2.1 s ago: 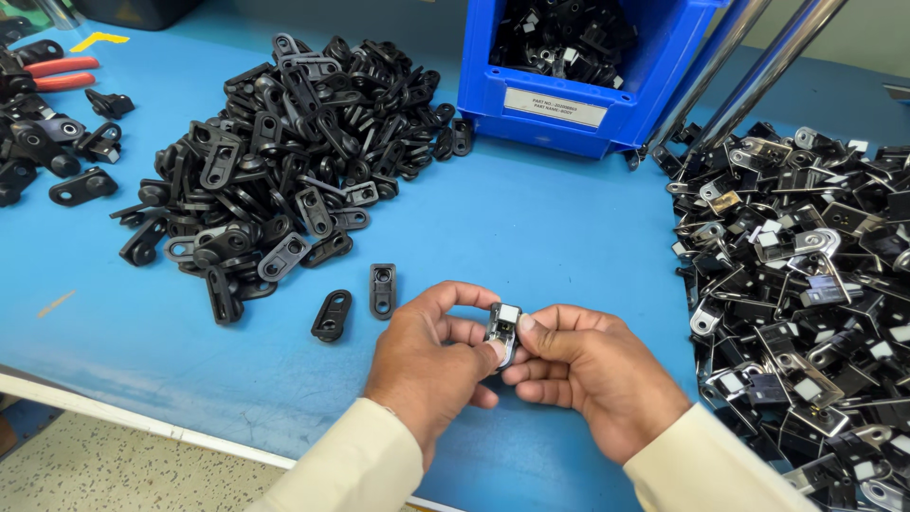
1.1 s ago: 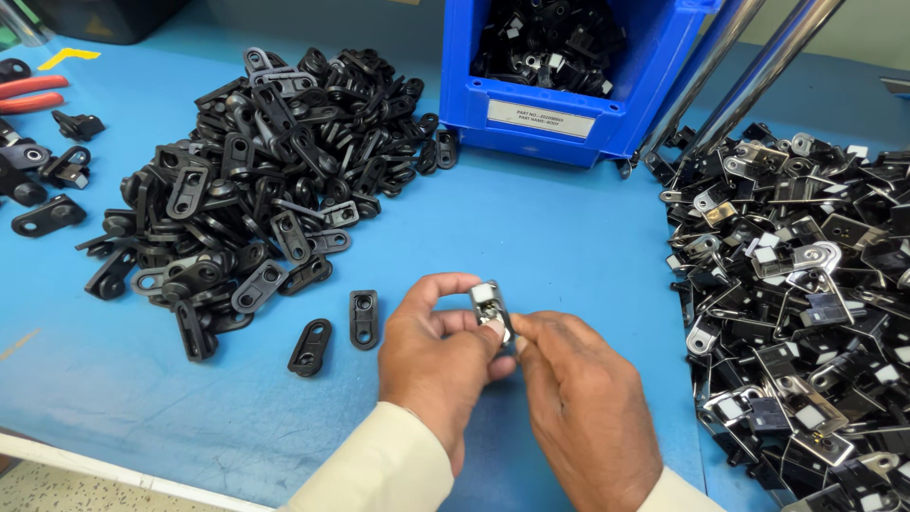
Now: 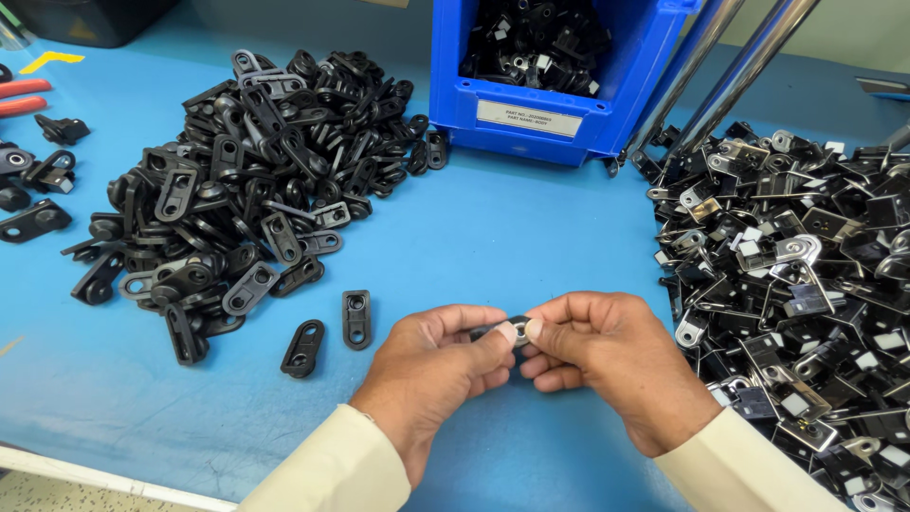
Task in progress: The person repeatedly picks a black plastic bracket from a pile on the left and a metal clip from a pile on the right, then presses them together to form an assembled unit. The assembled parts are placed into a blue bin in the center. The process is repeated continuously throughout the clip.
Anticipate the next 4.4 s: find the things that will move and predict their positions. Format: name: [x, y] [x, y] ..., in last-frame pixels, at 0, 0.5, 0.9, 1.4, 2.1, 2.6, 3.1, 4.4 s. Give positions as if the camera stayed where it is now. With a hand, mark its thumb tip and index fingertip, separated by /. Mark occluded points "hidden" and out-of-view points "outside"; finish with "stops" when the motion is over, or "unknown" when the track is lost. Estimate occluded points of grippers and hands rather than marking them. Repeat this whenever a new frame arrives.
metal clip with white pad: [512, 333] [516, 329] [503, 310] [503, 327] [505, 335] hidden hidden hidden
black plastic bracket: [355, 319] [355, 319] [355, 319] [355, 319] [355, 319] [355, 319] [392, 310] [479, 362]
left hand: [515, 324]/[512, 324] [518, 320]/[508, 315] [493, 298]/[495, 315] [513, 326]/[498, 323] [498, 360]/[491, 338] [341, 293]/[328, 261] [397, 316]/[392, 288] [475, 345]/[460, 344]
right hand: [532, 322]/[523, 337] [538, 326]/[529, 333] [540, 321]/[523, 342] [538, 325]/[534, 318] [534, 330]/[520, 341] [554, 254]/[551, 250] [663, 177]/[675, 163] [567, 278]/[582, 247]

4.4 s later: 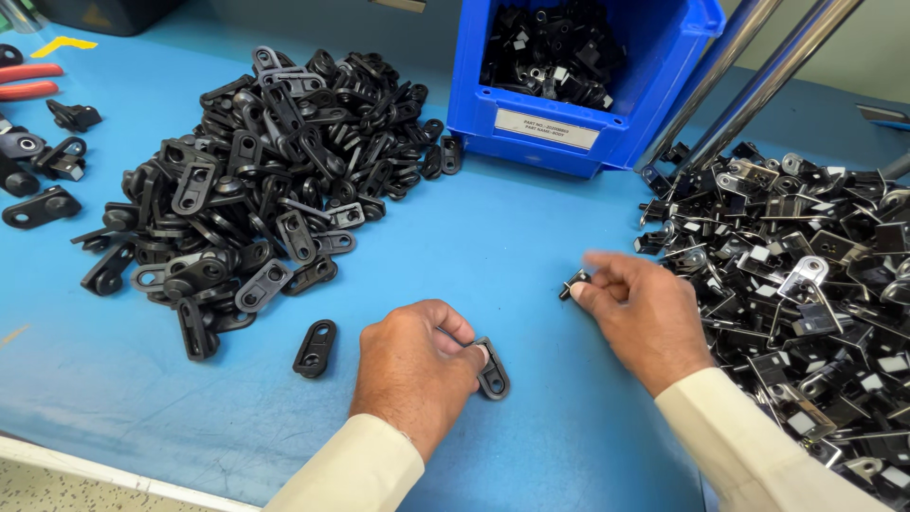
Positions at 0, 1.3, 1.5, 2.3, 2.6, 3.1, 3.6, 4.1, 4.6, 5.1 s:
black plastic bracket: [489, 370] [520, 389] [515, 382] [503, 366] [500, 375] [500, 359] [518, 379] [499, 359] [507, 346] [518, 341]
metal clip with white pad: [574, 286] [529, 377] [523, 367] [516, 364] [512, 368] [508, 357] [516, 365] [495, 348] [501, 338] [512, 342]
left hand: [484, 352]/[469, 351] [487, 360]/[496, 366] [497, 364]/[500, 357] [520, 382]/[494, 346] [500, 376]/[481, 356] [506, 377]/[497, 331] [535, 388]/[525, 346] [508, 368]/[497, 331] [517, 356]/[497, 326] [518, 365]/[473, 306]
right hand: [575, 289]/[590, 259] [534, 398]/[526, 365] [518, 380]/[519, 355] [529, 349]/[522, 355] [521, 352]/[518, 355] [518, 341]/[520, 336] [534, 354]/[529, 381] [507, 380]/[507, 347] [532, 360]/[518, 362] [542, 344]/[536, 365]

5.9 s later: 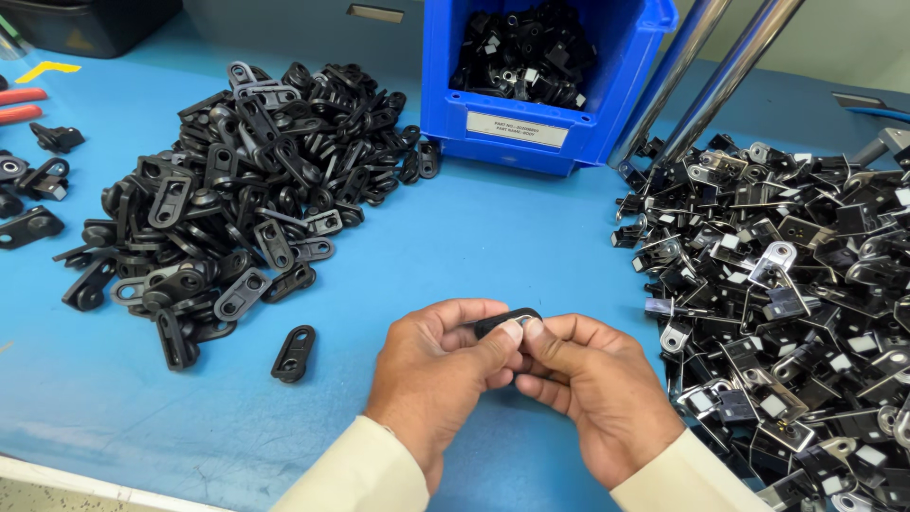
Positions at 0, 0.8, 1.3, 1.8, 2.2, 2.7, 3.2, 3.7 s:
black plastic bracket: [506, 323] [505, 324] [504, 322] [491, 255] hidden hidden hidden hidden
metal clip with white pad: [518, 327] [512, 326] [509, 310] [495, 249] hidden hidden hidden hidden
black plastic bracket: [293, 354] [293, 354] [293, 354] [303, 349] [311, 345] [426, 321] [420, 349] [449, 365]
metal clip with white pad: hidden hidden hidden hidden [660, 213] [536, 296] [527, 337] [484, 351]
left hand: [519, 320]/[509, 310] [524, 335]/[503, 307] [505, 365]/[490, 293] [410, 340]/[403, 298] [324, 366]/[314, 328] [430, 317]/[415, 289] [411, 354]/[401, 319] [440, 338]/[430, 335]
right hand: [534, 325]/[521, 340] [524, 329]/[510, 349] [540, 301]/[525, 310] [516, 228]/[511, 232] [631, 221]/[655, 191] [525, 306]/[540, 285] [520, 348]/[532, 321] [479, 357]/[494, 327]

